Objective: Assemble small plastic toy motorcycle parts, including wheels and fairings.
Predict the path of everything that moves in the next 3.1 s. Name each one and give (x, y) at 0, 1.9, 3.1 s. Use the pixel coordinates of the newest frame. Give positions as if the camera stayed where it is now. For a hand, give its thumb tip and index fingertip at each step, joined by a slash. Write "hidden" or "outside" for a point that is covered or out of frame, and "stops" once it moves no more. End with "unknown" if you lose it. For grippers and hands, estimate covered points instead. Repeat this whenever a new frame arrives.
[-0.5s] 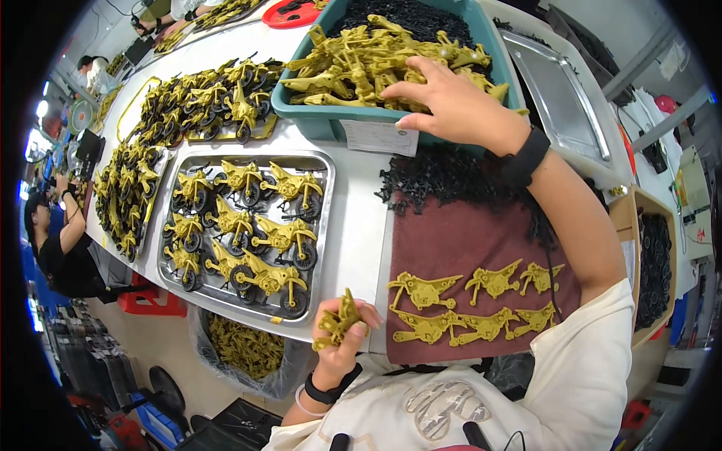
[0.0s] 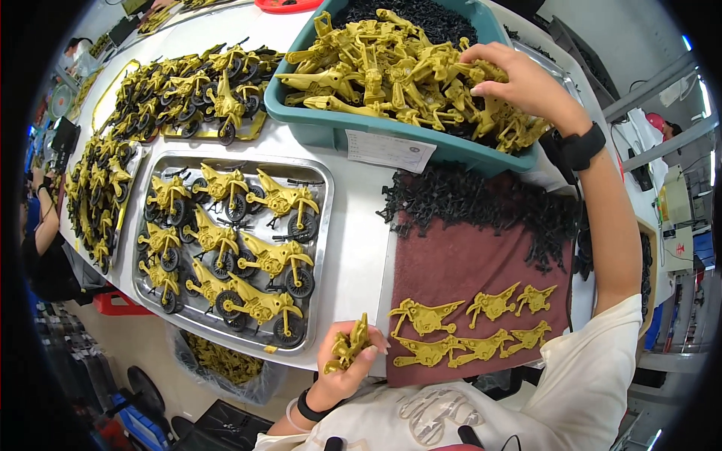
right hand: (473, 91)/(463, 64) (349, 81)/(320, 39) (335, 90)/(317, 52)

